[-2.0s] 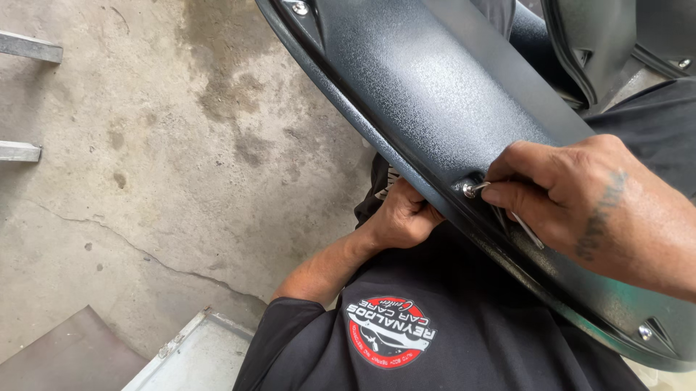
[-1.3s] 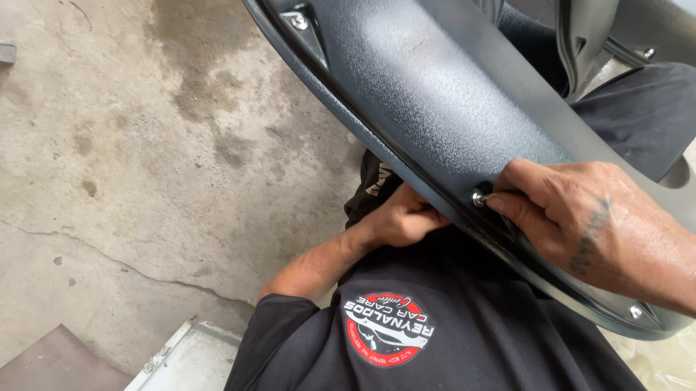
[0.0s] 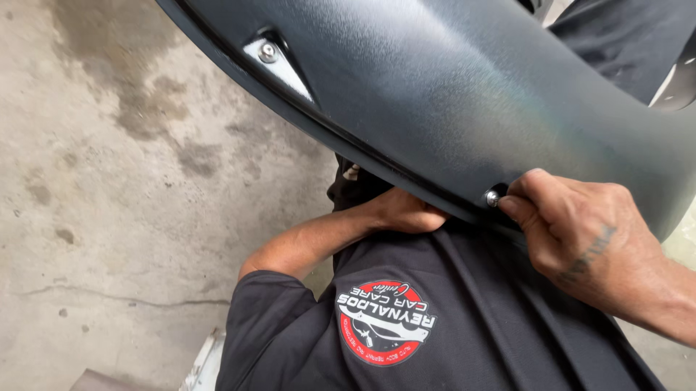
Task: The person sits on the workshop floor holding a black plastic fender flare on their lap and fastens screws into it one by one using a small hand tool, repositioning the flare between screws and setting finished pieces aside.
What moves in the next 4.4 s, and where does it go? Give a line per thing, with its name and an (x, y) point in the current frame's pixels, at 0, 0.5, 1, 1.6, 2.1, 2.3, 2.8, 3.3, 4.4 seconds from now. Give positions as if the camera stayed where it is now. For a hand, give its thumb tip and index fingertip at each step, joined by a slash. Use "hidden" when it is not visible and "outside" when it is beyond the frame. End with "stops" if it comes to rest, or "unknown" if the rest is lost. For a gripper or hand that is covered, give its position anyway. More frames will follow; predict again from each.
black plastic fender flare: (511, 114) (512, 114) (511, 111) (516, 97) (521, 114) (523, 116) (507, 102) (492, 100) (522, 140)
small silver hex key: (500, 200) (525, 196) (510, 201) (519, 179) (522, 197) (524, 201) hidden hidden hidden
left hand: (446, 207)/(450, 209) (455, 209)/(460, 209) (456, 211)/(460, 212) (469, 193)/(482, 185) (472, 211)/(469, 216) (475, 217)/(471, 220) (468, 194)/(485, 182) (425, 163)/(436, 151) (301, 124)/(310, 102)
right hand: (503, 206)/(535, 208) (535, 211)/(543, 191) (535, 213)/(518, 192) (550, 191)/(531, 170) (553, 214)/(544, 197) (549, 218)/(551, 203) (560, 192)/(549, 181) (585, 133)/(581, 126) (491, 45)/(460, 54)

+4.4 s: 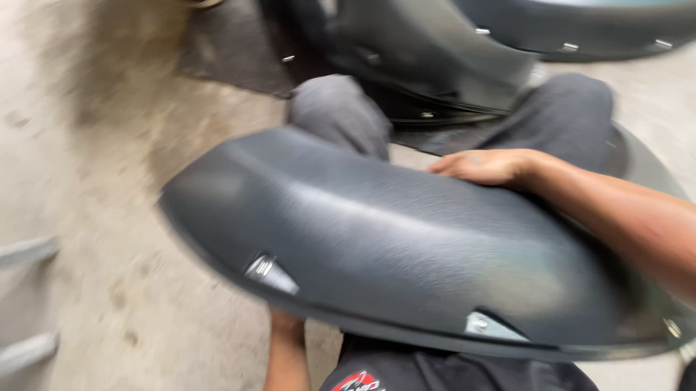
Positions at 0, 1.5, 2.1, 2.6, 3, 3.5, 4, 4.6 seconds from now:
black plastic fender flare: (478, 255) (478, 149) (522, 211) (514, 183) (503, 154) (493, 168) (495, 176) (504, 156)
left hand: (290, 257)/(299, 237) (356, 213)/(364, 213) (366, 249)/(374, 234) (389, 236)/(385, 220) (396, 220)/(394, 219) (355, 220)/(376, 207) (342, 216)/(365, 185) (348, 163)/(354, 193)
right hand: (436, 182)/(419, 184) (558, 69)/(559, 79) (531, 105)/(532, 115) (547, 92)/(550, 104) (549, 77)/(548, 85) (522, 76)/(521, 84) (512, 78)/(518, 89) (518, 57)/(520, 73)

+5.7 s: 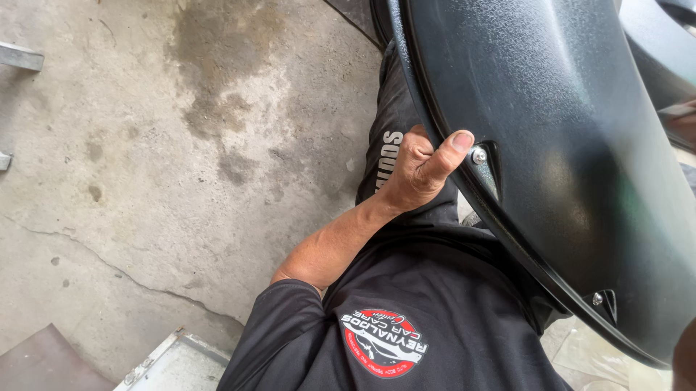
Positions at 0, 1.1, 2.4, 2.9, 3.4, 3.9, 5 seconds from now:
black plastic fender flare: (587, 185) (581, 195) (579, 218) (583, 225) (602, 204) (603, 224) (604, 222)
small silver hex key: hidden (515, 149) (503, 151) (490, 153) (495, 144) (493, 149) (513, 144)
left hand: (464, 143)/(428, 176) (468, 133)/(434, 170) (464, 135)/(434, 168) (464, 134)/(433, 168) (467, 123)/(441, 159) stops
right hand: (617, 137)/(626, 119) (529, 148)/(529, 132) (561, 166)/(525, 136) (518, 154)/(498, 154) (536, 173)/(515, 143) (511, 176)/(504, 144) (520, 111)/(493, 123)

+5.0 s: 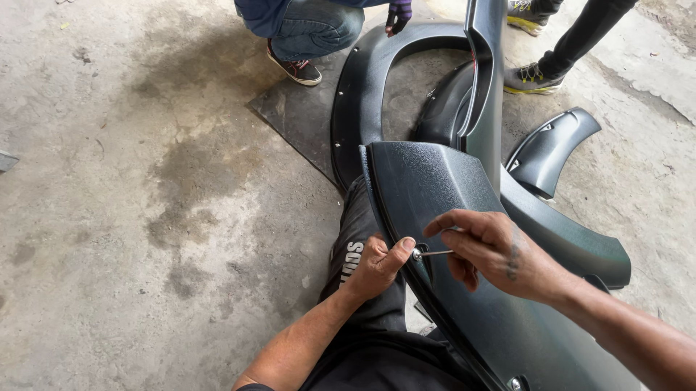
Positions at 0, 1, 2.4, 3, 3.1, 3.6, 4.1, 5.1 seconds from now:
black plastic fender flare: (511, 315) (508, 311) (495, 298) (490, 296) (489, 297) (503, 300) (494, 308) (500, 294)
small silver hex key: (442, 252) (436, 252) (431, 245) (430, 239) (429, 241) (440, 242) (436, 243) (465, 274)
left hand: (409, 242)/(391, 268) (411, 243)/(389, 267) (406, 237)/(397, 256) (405, 234)/(389, 260) (406, 234)/(389, 260) (416, 230)/(405, 251) (414, 231)/(403, 252) (433, 256)/(421, 279)
right hand: (442, 230)/(427, 239) (466, 257)/(446, 241) (462, 258)/(437, 250) (450, 256)/(441, 236) (447, 256)/(441, 237) (465, 261)/(454, 238) (438, 254)/(451, 239) (471, 283)/(473, 272)

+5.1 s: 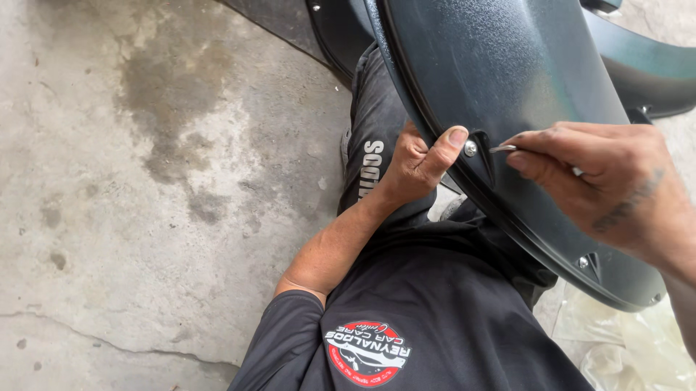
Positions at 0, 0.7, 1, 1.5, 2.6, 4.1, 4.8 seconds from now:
black plastic fender flare: (555, 163) (561, 166) (555, 157) (538, 149) (552, 159) (559, 171) (537, 173)
small silver hex key: (507, 149) (504, 152) (501, 150) (508, 183) (500, 146) (513, 164) (513, 165)
left hand: (462, 132)/(448, 163) (482, 139)/(459, 171) (480, 136)/(461, 169) (475, 135)/(475, 152) (477, 136)/(464, 169) (474, 170)/(489, 167) (466, 171)/(485, 167)
right hand: (516, 159)/(519, 143) (515, 165)/(523, 157) (512, 164)/(524, 158) (489, 150)/(501, 151) (530, 157)/(515, 145) (538, 174)/(541, 168) (509, 174)/(536, 167)

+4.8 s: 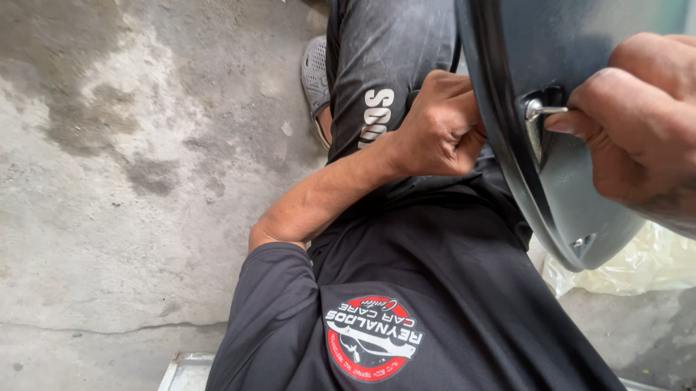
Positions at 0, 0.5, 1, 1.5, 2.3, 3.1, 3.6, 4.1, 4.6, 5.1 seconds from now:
black plastic fender flare: (587, 119) (580, 111) (570, 117) (600, 133) (546, 134) (584, 118) (691, 121) outside outside (670, 220)
small silver hex key: (555, 110) (551, 141) (573, 157) (565, 127) (645, 97) (670, 102) outside outside (647, 184) (590, 210)
black-handled socket wrench: (414, 98) (414, 96) (414, 102) (408, 101) (396, 100) (442, 112) (524, 106) outside (650, 216) (562, 180)
left hand: (481, 115)/(513, 113) (474, 143)/(495, 132) (490, 149)/(502, 134) (465, 127)/(501, 109) (429, 108)/(391, 133) (462, 79)/(432, 95) (555, 82)/(522, 75) outside outside/(682, 204) (615, 165)/(593, 169)
right hand: (549, 123)/(588, 110) (554, 146)/(583, 153) (564, 159)/(588, 164) (603, 148)/(621, 125) (636, 90)/(603, 87) (672, 95)/(638, 117) outside outside outside (621, 224)/(627, 208)

